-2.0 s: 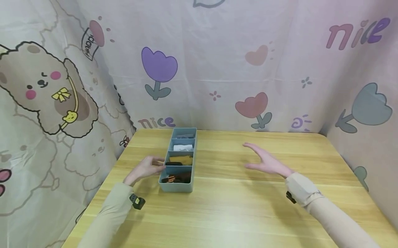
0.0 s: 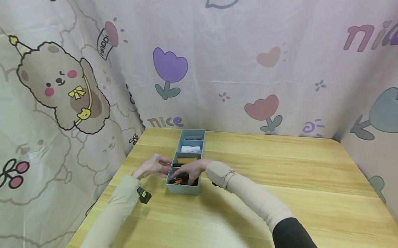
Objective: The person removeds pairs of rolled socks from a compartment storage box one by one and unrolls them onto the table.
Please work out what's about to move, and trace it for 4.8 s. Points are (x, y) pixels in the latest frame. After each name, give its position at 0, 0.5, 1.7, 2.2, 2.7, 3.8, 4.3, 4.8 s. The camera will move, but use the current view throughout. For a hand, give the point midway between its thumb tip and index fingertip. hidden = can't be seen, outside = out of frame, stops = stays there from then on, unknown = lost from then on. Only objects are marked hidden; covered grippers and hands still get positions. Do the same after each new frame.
brown sock with orange stripe: (181, 179) (181, 180) (186, 169) (223, 165) (236, 169) (239, 168) stops
left hand: (167, 168) (167, 168) (166, 167) (162, 167) (177, 153) (228, 164) (227, 165) (228, 168)
right hand: (174, 184) (175, 184) (181, 166) (218, 161) (233, 166) (240, 170) stops

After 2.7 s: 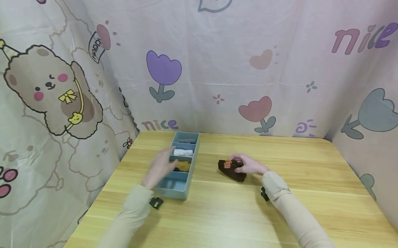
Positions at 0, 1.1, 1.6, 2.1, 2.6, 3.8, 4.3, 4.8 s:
left hand: (172, 155) (223, 166) (222, 166) (223, 169) (224, 175) (222, 179) stops
right hand: (228, 168) (235, 171) (236, 170) (235, 169) (234, 169) (230, 167) (231, 164) (233, 162)

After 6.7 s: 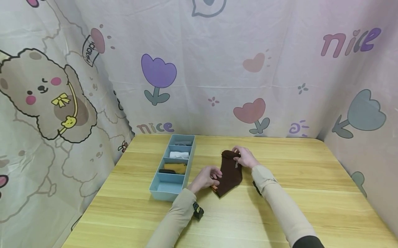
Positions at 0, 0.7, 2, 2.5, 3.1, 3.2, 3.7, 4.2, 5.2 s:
brown sock with orange stripe: (231, 173) (230, 172) (231, 171) (231, 171) (231, 172) (230, 173) (229, 174) (227, 169) (226, 165)
left hand: (217, 182) (217, 182) (216, 182) (216, 183) (216, 183) (216, 183) (211, 182) (210, 173) (213, 163)
right hand: (230, 156) (230, 155) (234, 151) (237, 151) (229, 149) (227, 150) (229, 154) (234, 158) (240, 166)

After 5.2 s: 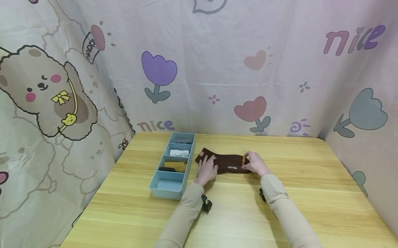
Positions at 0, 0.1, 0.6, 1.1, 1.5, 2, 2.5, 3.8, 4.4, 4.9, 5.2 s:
brown sock with orange stripe: (226, 163) (226, 163) (225, 161) (224, 158) (222, 156) (221, 156) (221, 156) (226, 160) (244, 152) (246, 154) (243, 151)
left hand: (213, 162) (213, 162) (212, 158) (209, 153) (205, 150) (204, 148) (203, 147) (210, 149) (225, 145) (226, 148) (229, 155)
right hand: (240, 165) (240, 165) (241, 163) (237, 164) (234, 164) (232, 167) (229, 167) (236, 170) (255, 160) (260, 161) (244, 167)

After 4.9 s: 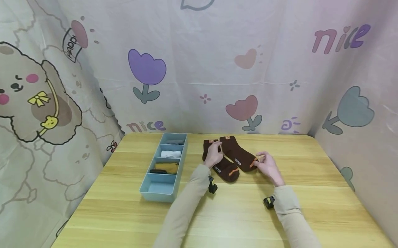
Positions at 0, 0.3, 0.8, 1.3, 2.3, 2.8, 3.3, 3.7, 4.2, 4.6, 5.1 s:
brown sock with orange stripe: (238, 154) (235, 150) (241, 151) (249, 152) (264, 152) (271, 154) (273, 152) (273, 152) (276, 156) stops
brown sock with orange stripe: (225, 167) (224, 168) (227, 167) (236, 168) (255, 168) (260, 168) (260, 167) (257, 167) (249, 163) stops
left hand: (218, 148) (221, 155) (225, 156) (233, 156) (254, 161) (260, 160) (263, 157) (260, 152) (239, 143) (208, 150) (151, 160)
right hand: (252, 161) (236, 166) (236, 171) (245, 172) (265, 174) (271, 176) (273, 172) (267, 168) (251, 161) (236, 157) (204, 155)

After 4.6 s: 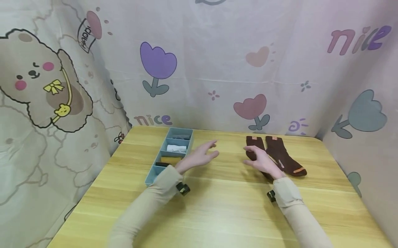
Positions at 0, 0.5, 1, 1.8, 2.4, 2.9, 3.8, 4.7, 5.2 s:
mustard socks with striped cuffs: (169, 161) (169, 161) (169, 161) (165, 161) (164, 163) (170, 153) (209, 177) (217, 177) (216, 183)
blue compartment storage box: (171, 158) (171, 158) (171, 158) (170, 163) (170, 164) (167, 164) stops
left hand: (214, 146) (158, 153) (150, 167) (147, 171) (146, 172) (142, 171) (202, 175) (212, 179) (210, 190)
right hand: (242, 155) (210, 151) (176, 155) (155, 165) (156, 167) (163, 154) (207, 177) (215, 176) (215, 175)

